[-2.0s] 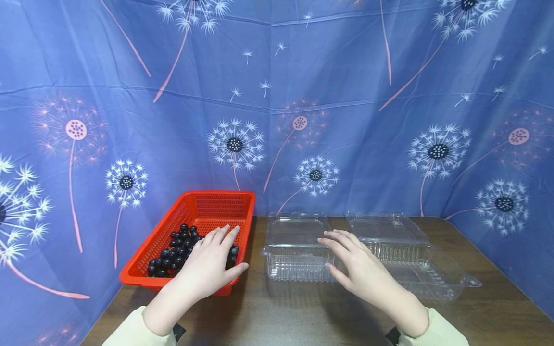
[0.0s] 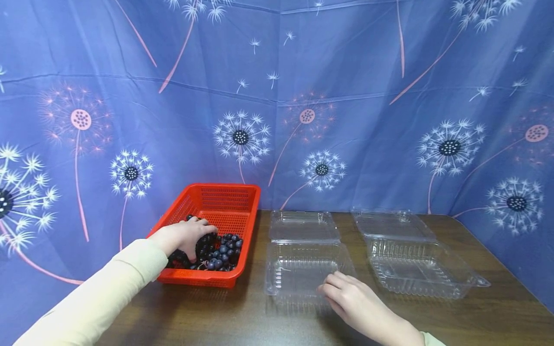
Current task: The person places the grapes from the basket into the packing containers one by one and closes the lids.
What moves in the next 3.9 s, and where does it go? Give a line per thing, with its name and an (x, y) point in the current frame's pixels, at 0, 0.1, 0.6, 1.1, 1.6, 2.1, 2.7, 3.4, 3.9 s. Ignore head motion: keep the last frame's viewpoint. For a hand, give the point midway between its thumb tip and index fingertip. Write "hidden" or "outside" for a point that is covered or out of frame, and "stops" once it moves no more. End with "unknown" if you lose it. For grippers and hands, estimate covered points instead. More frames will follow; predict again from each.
bunch of black grapes: (192, 246) (192, 246) (192, 246) (192, 246) (193, 245) (193, 244) (193, 240) (196, 234) (199, 226)
left hand: (209, 249) (209, 250) (209, 251) (209, 250) (209, 249) (208, 247) (208, 238) (208, 229) (212, 221)

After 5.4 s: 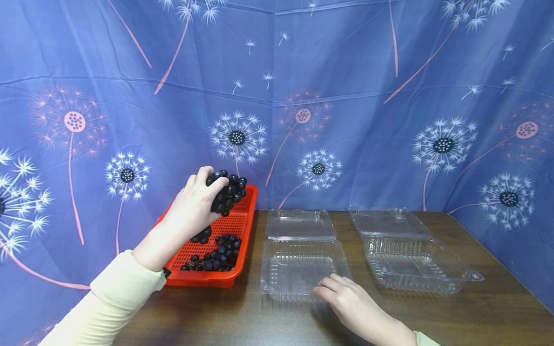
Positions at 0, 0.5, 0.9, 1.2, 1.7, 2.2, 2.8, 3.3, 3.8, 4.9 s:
bunch of black grapes: (215, 204) (230, 199) (247, 199) (260, 201) (277, 208) (294, 219) (303, 233) (305, 240) (307, 248) (311, 256)
left hand: (227, 200) (242, 196) (257, 196) (272, 198) (289, 206) (302, 221) (310, 227) (311, 236) (317, 246) (328, 267)

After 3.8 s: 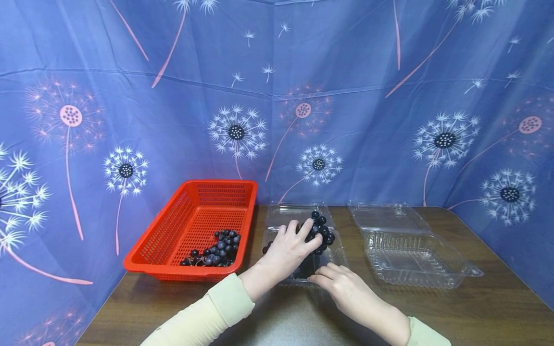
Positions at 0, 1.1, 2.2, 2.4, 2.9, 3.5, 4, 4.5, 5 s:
left hand: (317, 242) (328, 263) (324, 266) (322, 264) (313, 262) (293, 266) (284, 272) (276, 283) (275, 286)
right hand: (324, 284) (324, 284) (323, 283) (324, 283) (325, 285) (325, 284) (325, 284) (326, 284) (332, 275)

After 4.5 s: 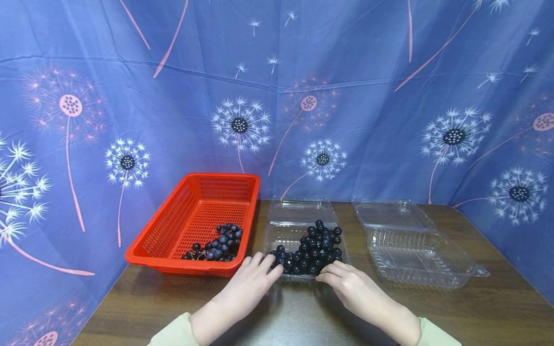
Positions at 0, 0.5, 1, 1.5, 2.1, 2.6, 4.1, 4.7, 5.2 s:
right hand: (329, 283) (336, 273) (341, 246) (343, 227) (342, 209) (343, 199) (342, 196) (343, 203) (341, 210)

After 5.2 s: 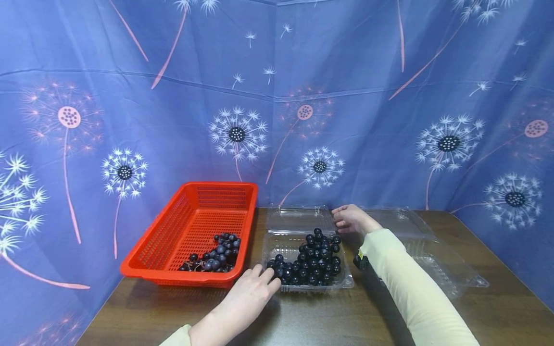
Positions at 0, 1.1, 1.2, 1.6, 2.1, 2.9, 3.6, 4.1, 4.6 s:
left hand: (277, 292) (277, 291) (277, 291) (277, 290) (277, 291) (277, 291) (272, 293) (272, 299) (274, 304)

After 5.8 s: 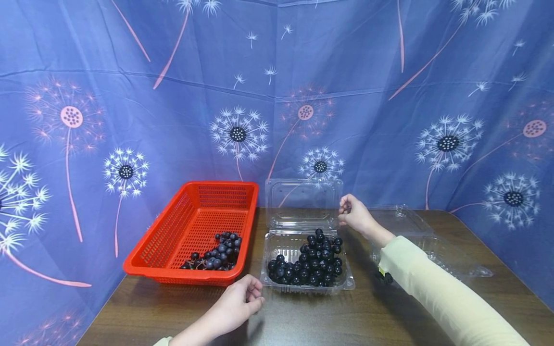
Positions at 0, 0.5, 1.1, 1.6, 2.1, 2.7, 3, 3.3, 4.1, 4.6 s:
clear plastic clamshell container: (306, 241) (306, 243) (306, 245) (307, 246) (306, 248) (306, 250) (306, 252) (307, 253) (307, 257) (307, 258)
left hand: (267, 300) (265, 298) (268, 291) (268, 288) (269, 286) stops
right hand: (347, 214) (348, 217) (349, 220) (350, 222) (351, 225) (351, 228) (351, 229) (353, 232) (356, 240) (355, 244)

